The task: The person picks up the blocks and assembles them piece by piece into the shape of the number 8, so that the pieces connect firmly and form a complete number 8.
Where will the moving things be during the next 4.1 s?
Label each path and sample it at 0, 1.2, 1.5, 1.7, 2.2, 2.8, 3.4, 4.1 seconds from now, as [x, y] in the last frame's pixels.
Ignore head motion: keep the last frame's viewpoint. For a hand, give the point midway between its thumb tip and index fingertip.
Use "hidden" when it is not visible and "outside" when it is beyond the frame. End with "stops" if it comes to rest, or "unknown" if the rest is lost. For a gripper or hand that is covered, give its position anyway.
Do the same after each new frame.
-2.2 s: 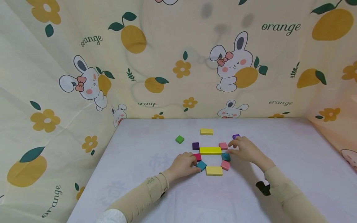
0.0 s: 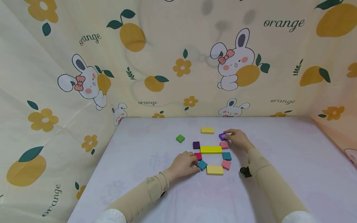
left hand: [202, 168] [201, 168] [200, 168] [199, 167] [191, 149] [183, 137] [183, 136] [190, 134]

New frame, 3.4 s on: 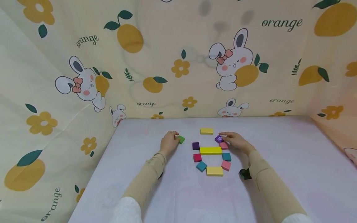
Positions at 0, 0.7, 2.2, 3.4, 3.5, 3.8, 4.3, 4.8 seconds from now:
green square block: [181, 139] [187, 138] [199, 139] stops
left hand: [183, 137] [189, 135] [202, 136] stops
right hand: [224, 136] [223, 136] [223, 137] [223, 137] [223, 137] [224, 134] [217, 132] [214, 135]

